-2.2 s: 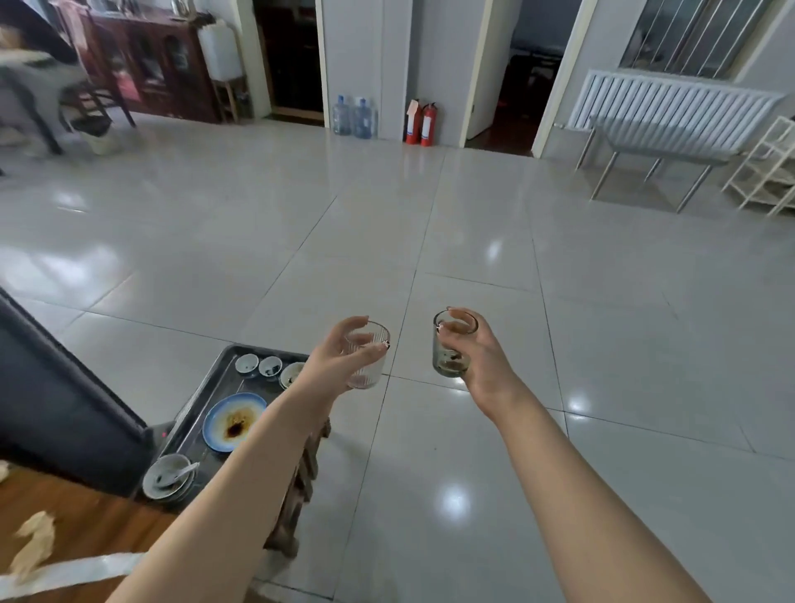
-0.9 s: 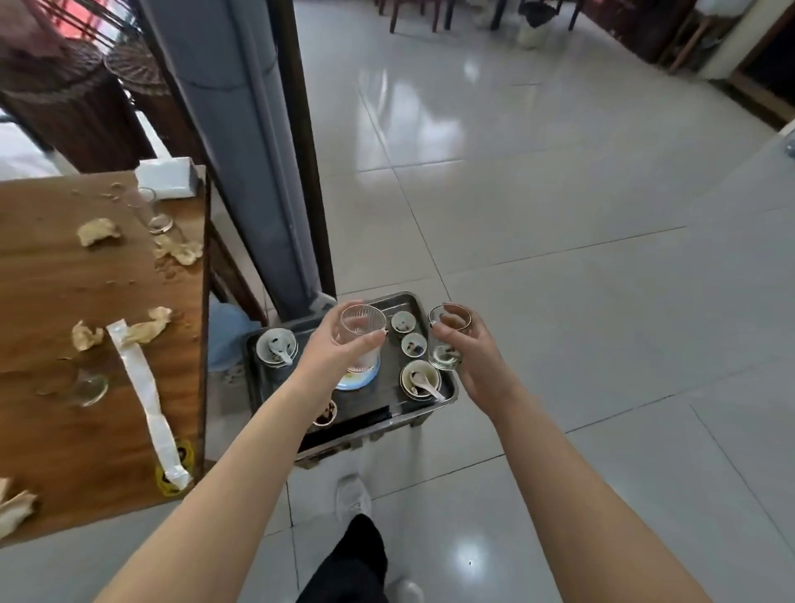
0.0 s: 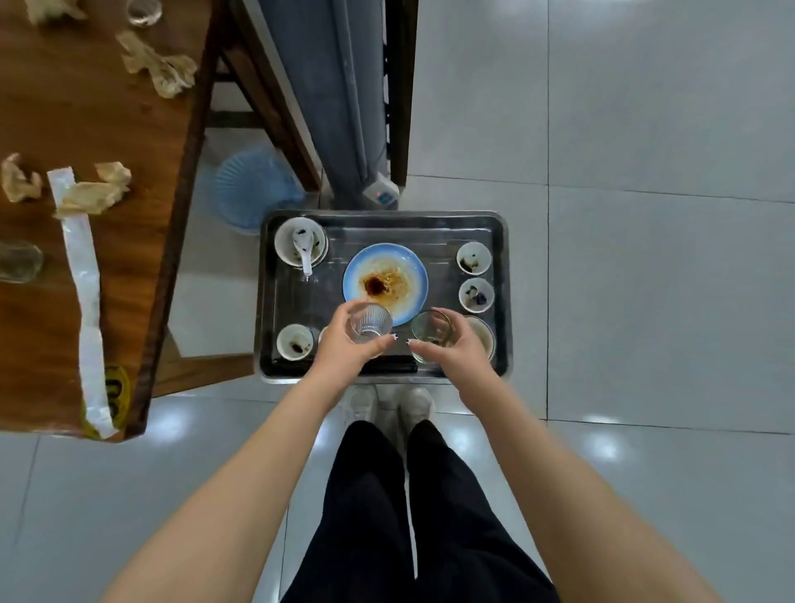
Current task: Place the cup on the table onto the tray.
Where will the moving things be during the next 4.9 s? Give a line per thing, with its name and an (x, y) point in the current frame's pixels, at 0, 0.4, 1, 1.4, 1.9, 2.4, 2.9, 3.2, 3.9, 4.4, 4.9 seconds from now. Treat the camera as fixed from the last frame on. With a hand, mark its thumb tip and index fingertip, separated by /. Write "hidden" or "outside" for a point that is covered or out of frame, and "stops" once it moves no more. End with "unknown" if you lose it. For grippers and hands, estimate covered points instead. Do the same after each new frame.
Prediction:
ribbed clear glass cup: (369, 326) (373, 333) (374, 339) (377, 341) (373, 341) (375, 342) (375, 342) (375, 342) hidden hidden hidden
greenish glass cup: (430, 336) (420, 343) (413, 344) (413, 346) (412, 346) stops
left hand: (394, 335)/(373, 301) (394, 346)/(375, 314) (387, 352)/(368, 321) (391, 353)/(366, 324) (387, 352)/(361, 327) (387, 351)/(359, 322) (365, 324)/(341, 309) (309, 263)/(299, 260) outside unknown
right hand: (406, 345)/(425, 314) (392, 352)/(413, 323) (395, 355)/(413, 324) (398, 354)/(417, 328) (398, 352)/(418, 340) (400, 344)/(424, 333) (396, 314)/(409, 308) (343, 248)/(356, 235) outside unknown

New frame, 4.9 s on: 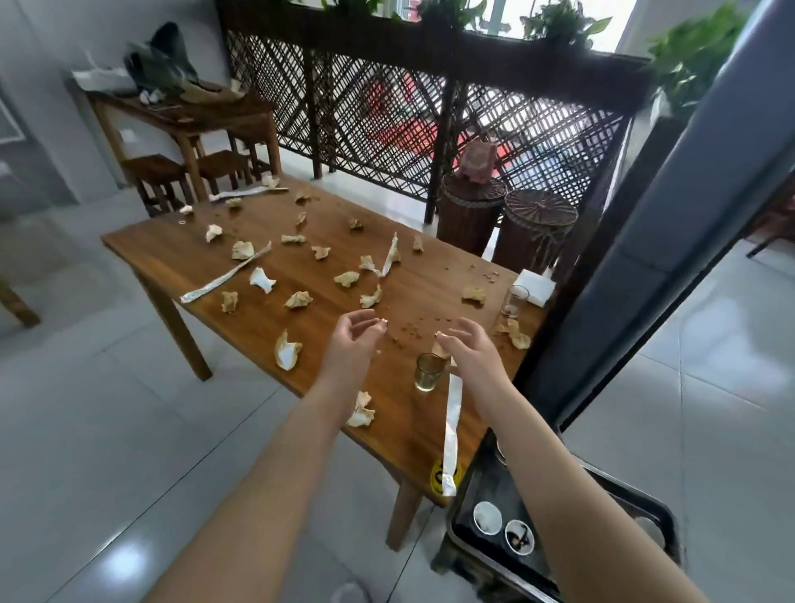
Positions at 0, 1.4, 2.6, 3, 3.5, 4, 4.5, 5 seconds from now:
greenish glass cup: (429, 372) (429, 372) (468, 346) (499, 315) (508, 315) (509, 315) (524, 342) (580, 501)
plain clear glass cup: (514, 302) (514, 302) (514, 302) (514, 302) (518, 300) (511, 294) (509, 296) (532, 397)
left hand: (380, 317)/(378, 311) (422, 295)/(425, 291) (463, 303)/(463, 302) (503, 284)/(492, 282) (523, 302)/(520, 288) (520, 292)/(520, 279) (517, 290)/(526, 282) (547, 394)/(565, 377)
right hand: (437, 329)/(456, 315) (428, 324)/(455, 332) (462, 329)/(479, 328) (499, 289)/(509, 298) (509, 289)/(518, 303) (507, 287)/(522, 300) (523, 312)/(543, 322) (580, 443)/(603, 468)

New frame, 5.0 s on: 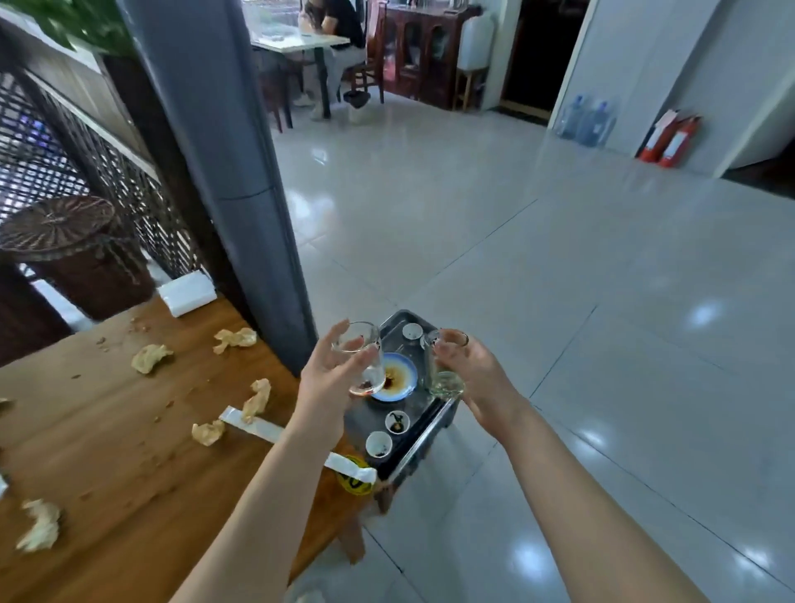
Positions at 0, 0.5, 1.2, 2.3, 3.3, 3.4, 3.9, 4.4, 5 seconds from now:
greenish glass cup: (447, 364) (577, 345) (505, 239) (417, 299) (429, 354) (428, 354) (428, 364) stops
plain clear glass cup: (360, 358) (507, 345) (456, 265) (393, 314) (398, 342) (400, 341) (400, 340) (403, 336) (415, 339)
left hand: (376, 344)/(354, 320) (522, 342)/(500, 311) (468, 260)/(449, 249) (399, 305)/(378, 306) (406, 341)/(390, 336) (407, 339)/(391, 335) (407, 340)/(391, 335) (412, 338)/(395, 331) (419, 343)/(403, 338)
right hand: (422, 341)/(430, 335) (563, 324)/(561, 320) (497, 234)/(491, 231) (407, 300)/(404, 296) (426, 363)/(423, 352) (426, 365)/(423, 353) (429, 374)/(423, 360) (422, 351)/(420, 349) (421, 335)/(418, 338)

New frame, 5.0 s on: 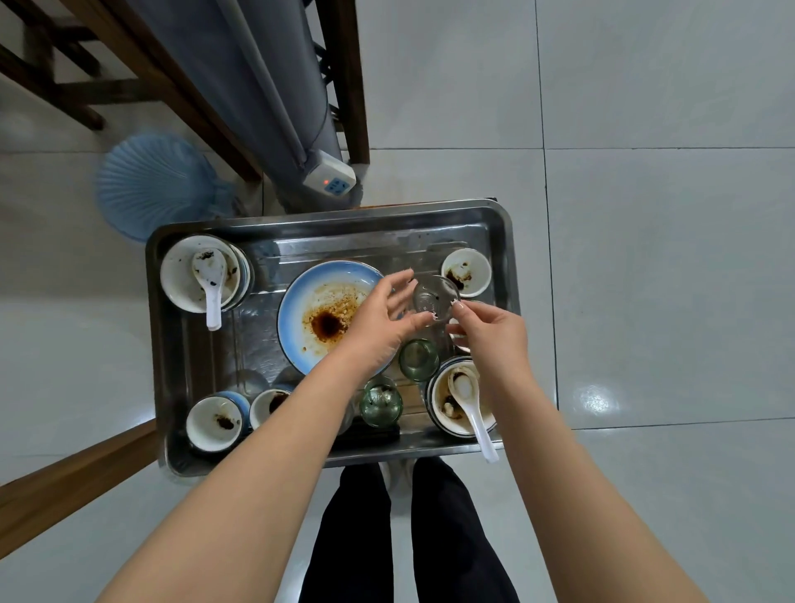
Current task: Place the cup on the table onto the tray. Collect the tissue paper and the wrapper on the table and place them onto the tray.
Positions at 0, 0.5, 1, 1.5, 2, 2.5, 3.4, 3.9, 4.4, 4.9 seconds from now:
left hand: (432, 320)/(420, 274) (420, 305)/(407, 281) (418, 298)/(406, 288) (384, 245)/(379, 251) unknown
right hand: (455, 303)/(446, 302) (450, 301)/(449, 303) (449, 301)/(452, 311) (454, 251)/(461, 249) unknown

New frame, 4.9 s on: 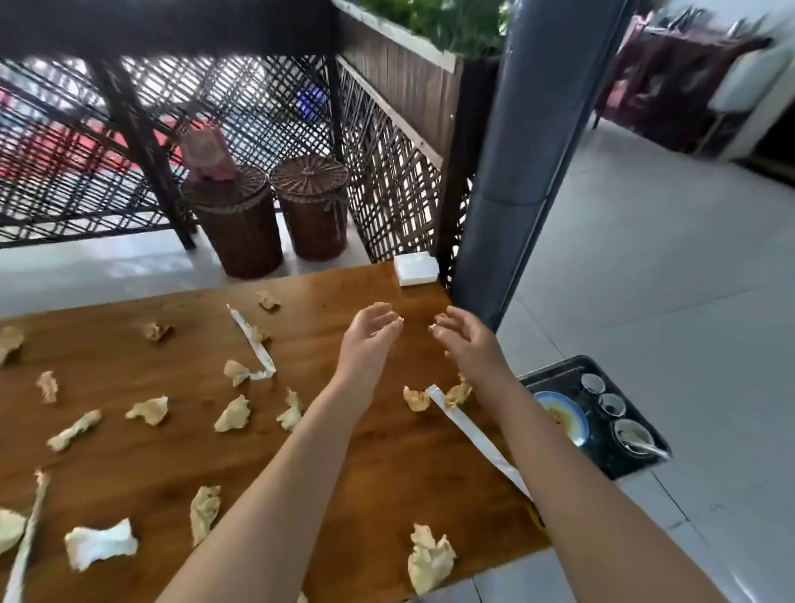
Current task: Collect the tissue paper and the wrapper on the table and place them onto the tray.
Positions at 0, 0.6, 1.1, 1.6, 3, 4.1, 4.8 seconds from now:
crumpled yellowish tissue wad: (377, 314) (377, 314) (380, 313) (379, 324) (399, 334) (402, 388) (415, 404)
crumpled brownish tissue wad: (445, 327) (445, 327) (447, 327) (447, 331) (454, 314) (463, 373) (469, 388)
left hand: (400, 320)/(393, 306) (411, 295)/(406, 290) (391, 305)/(380, 305) (386, 315)/(373, 304) (406, 324)/(394, 318) (413, 381)/(393, 379) (429, 389)/(399, 389)
right hand: (433, 321)/(444, 303) (460, 301)/(469, 294) (450, 315)/(456, 310) (450, 318)/(455, 312) (452, 310)/(457, 310) (465, 370)/(467, 372) (477, 382)/(478, 380)

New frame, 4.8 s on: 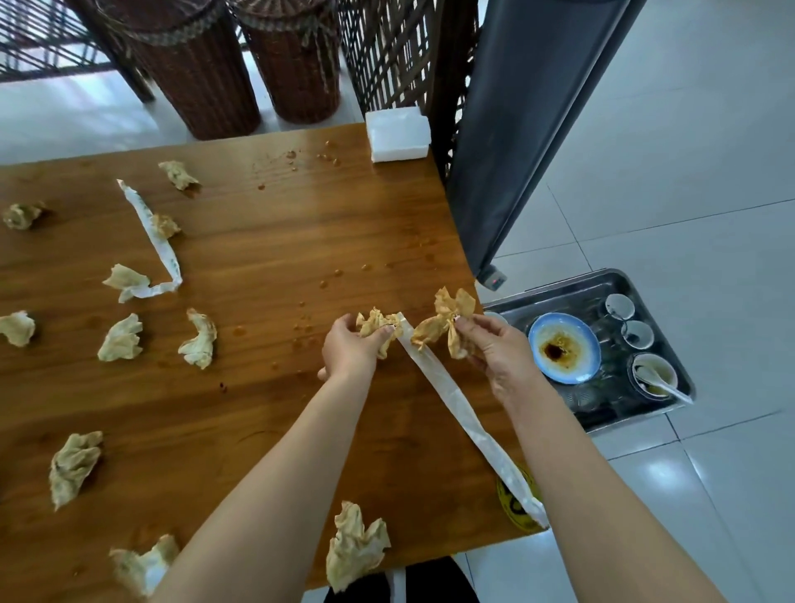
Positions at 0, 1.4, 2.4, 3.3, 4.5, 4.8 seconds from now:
crumpled yellowish tissue wad: (378, 329) (343, 339) (208, 502) (162, 571) (203, 567) (220, 570)
crumpled brownish tissue wad: (448, 317) (430, 310) (339, 478) (269, 561) (344, 557) (347, 542)
long crumpled tissue: (431, 331) (423, 335) (349, 481) hidden hidden hidden
large crumpled tissue: (355, 547) (355, 547) (355, 547) (297, 553) (355, 541) (355, 533)
white and yellow crumpled tissue: (145, 566) (145, 566) (145, 566) (187, 583) (235, 585) (251, 586)
left hand: (388, 320)/(350, 315) (349, 330)/(327, 334) (202, 504)/(184, 481) (162, 574)/(147, 565) (207, 571)/(196, 566) (229, 565)/(211, 572)
right hand: (454, 319)/(458, 314) (431, 309)/(444, 298) (338, 478)/(350, 460) (262, 562)/(279, 541) (342, 561)/(359, 534) (341, 534)/(358, 510)

